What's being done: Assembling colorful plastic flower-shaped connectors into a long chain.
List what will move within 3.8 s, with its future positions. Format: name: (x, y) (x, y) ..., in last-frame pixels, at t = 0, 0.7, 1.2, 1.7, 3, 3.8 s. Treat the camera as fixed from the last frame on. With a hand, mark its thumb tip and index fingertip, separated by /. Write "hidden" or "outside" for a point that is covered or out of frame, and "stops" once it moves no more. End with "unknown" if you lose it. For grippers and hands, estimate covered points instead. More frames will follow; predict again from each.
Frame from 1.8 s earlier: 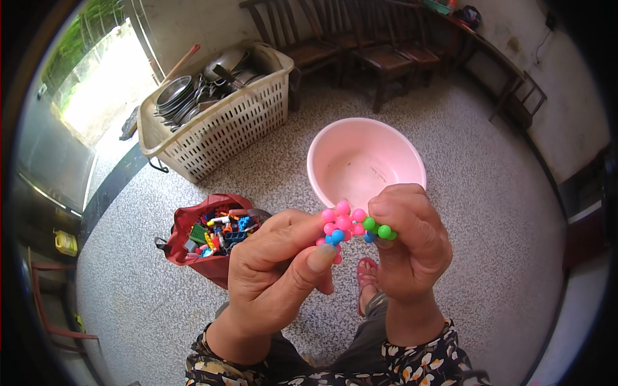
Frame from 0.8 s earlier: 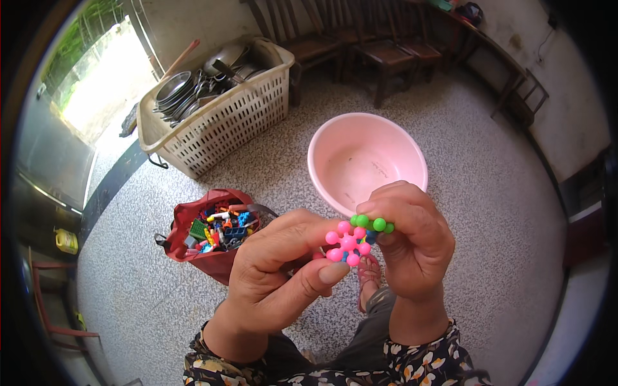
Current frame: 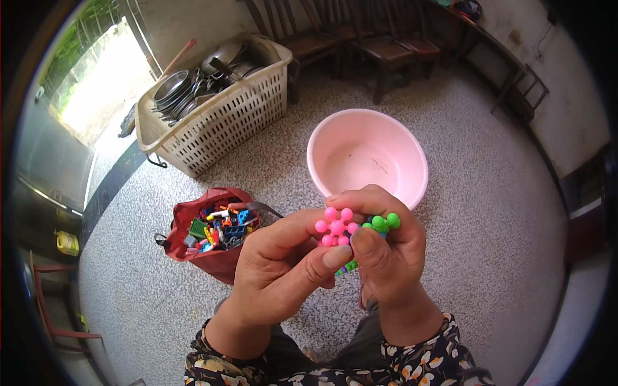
colorful chain of plastic flower connectors: (346, 234) (358, 244) (350, 238) (350, 232) (351, 225) (349, 223)
left hand: (339, 258)/(344, 217) (350, 270)/(341, 216) (345, 261)/(342, 216) (336, 248)/(337, 200) (324, 241)/(324, 188) (319, 240)/(312, 187)
right hand: (353, 232)/(345, 191) (387, 218)/(389, 194) (362, 237)/(373, 212) (368, 234)/(379, 187) (391, 243)/(367, 202) (361, 246)/(362, 204)

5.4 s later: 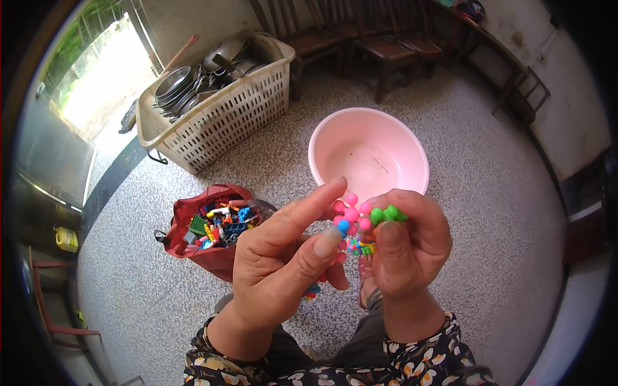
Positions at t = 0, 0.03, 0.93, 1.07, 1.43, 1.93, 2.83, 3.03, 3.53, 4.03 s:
colorful chain of plastic flower connectors: (355, 226) (355, 226) (362, 220) (345, 219) (358, 239) (352, 251) (345, 258) (339, 251) (353, 242) (343, 238)
left hand: (330, 236)/(328, 187) (330, 237)/(327, 187) (329, 238)/(335, 180) (304, 237)/(326, 180) (318, 240)/(340, 188) (312, 265)/(336, 200) (325, 297)/(323, 219) (323, 288)/(326, 214) (346, 275)/(340, 212) (339, 266)/(328, 206)
right hand: (379, 223)/(388, 195) (377, 225)/(385, 200) (408, 221)/(386, 166) (407, 230)/(378, 181) (424, 253)/(408, 215) (366, 267)/(394, 223) (372, 269)/(379, 205) (369, 254)/(373, 196) (365, 257)/(394, 218) (352, 267)/(377, 224)

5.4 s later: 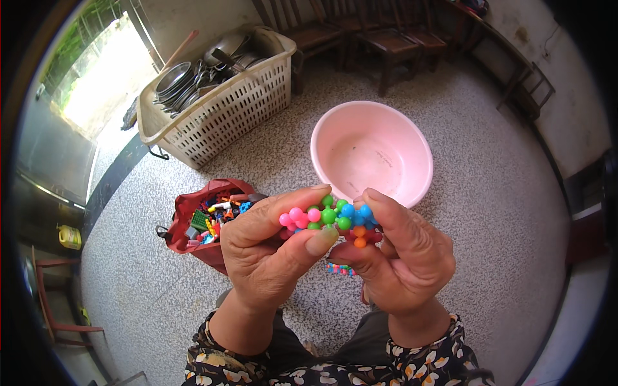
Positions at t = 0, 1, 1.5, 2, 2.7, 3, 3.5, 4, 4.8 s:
colorful chain of plastic flower connectors: (330, 218) (329, 203) (331, 205) (330, 204) (331, 218) (311, 221) (318, 231) (333, 235) (345, 228)
left hand: (326, 240)/(313, 188) (317, 223)/(312, 178) (324, 224)/(316, 181) (326, 222)/(316, 180) (320, 247)/(311, 184) (305, 247)/(297, 186) (311, 260)/(302, 196) (331, 264)/(317, 200) (335, 245)/(328, 195)
right hand: (336, 261)/(364, 195) (333, 248)/(362, 178) (336, 245)/(362, 185) (334, 246)/(359, 181) (339, 256)/(369, 186) (356, 272)/(383, 195) (357, 265)/(381, 213) (350, 261)/(374, 224) (353, 260)/(374, 231)

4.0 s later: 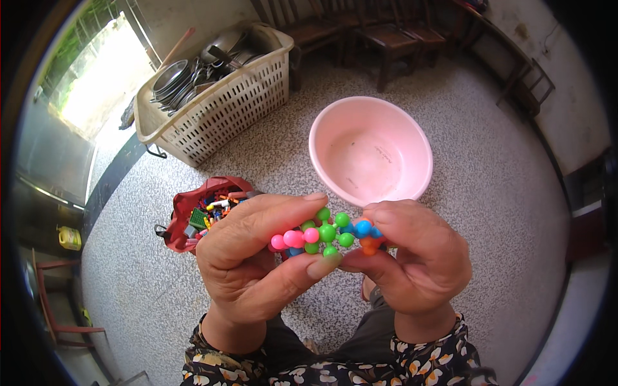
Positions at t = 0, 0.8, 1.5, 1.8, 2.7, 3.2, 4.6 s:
colorful chain of plastic flower connectors: (328, 234) (341, 228) (342, 206) (337, 209) (351, 224) (356, 224) (334, 180)
left hand: (327, 265)/(312, 199) (331, 245)/(323, 194) (316, 232)/(316, 175) (317, 241)/(313, 178) (332, 239)/(316, 154) (343, 261)/(334, 183) (310, 214)/(320, 172)
right hand: (347, 261)/(371, 224) (350, 260)/(370, 231) (336, 246)/(361, 185) (333, 250)/(358, 184) (335, 246)/(336, 194) (349, 247)/(353, 208) (352, 224)/(374, 135)

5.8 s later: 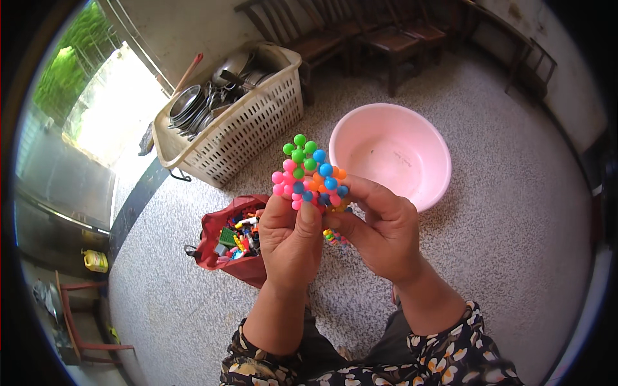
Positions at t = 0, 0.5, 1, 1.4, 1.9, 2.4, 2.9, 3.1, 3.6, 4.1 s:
colorful chain of plastic flower connectors: (313, 185) (317, 180) (346, 182) (392, 170) (391, 182) (398, 187) (428, 184) (421, 186) (354, 178) (319, 166)
left hand: (305, 209)/(307, 169) (301, 196)/(310, 161) (307, 202)/(320, 154) (380, 254)/(368, 190) (395, 248)/(390, 239) (395, 256)/(394, 228) (393, 265)/(396, 206) (408, 258)/(407, 219) (386, 220)/(379, 206) (363, 202)/(356, 194)
right hand: (333, 217)/(335, 178) (322, 210)/(326, 176) (341, 199)/(343, 172) (388, 188)/(392, 148) (394, 207)/(385, 156) (369, 223)/(362, 195) (398, 203)/(396, 186) (395, 208)/(393, 188) (445, 210)/(423, 205) (362, 262)/(340, 273)

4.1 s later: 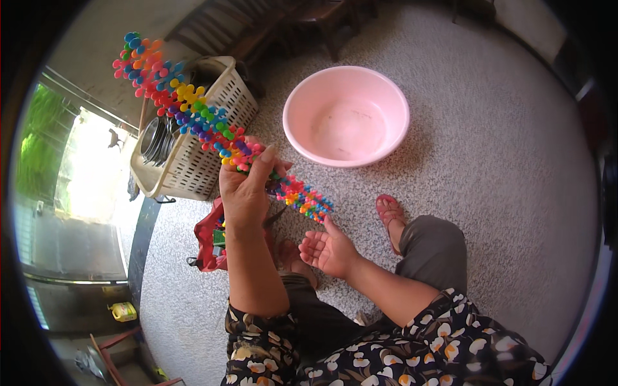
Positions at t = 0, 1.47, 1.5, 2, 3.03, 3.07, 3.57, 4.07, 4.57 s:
colorful chain of plastic flower connectors: (222, 137) (171, 177) (175, 176) (199, 164) (185, 167) (186, 166) (203, 144) (196, 130) (189, 121)
pink plastic basin: (346, 118) (345, 154) (348, 153) (356, 160) (372, 111) (372, 109) (344, 53) outside (137, 58)
left hand: (270, 152)/(263, 148) (215, 181)/(207, 180) (217, 180)/(210, 180) (234, 177)/(224, 174) (226, 172)/(219, 172) (227, 172)/(220, 171) (231, 169)/(225, 165) (221, 169)/(217, 157) (213, 160)/(208, 144)
right hand: (330, 217)/(313, 234) (346, 219)/(342, 210) (348, 218)/(345, 209) (382, 220)/(388, 222) (403, 180)/(412, 169) (404, 178)/(412, 167) (381, 109)/(390, 96) outside (140, 1)/outside

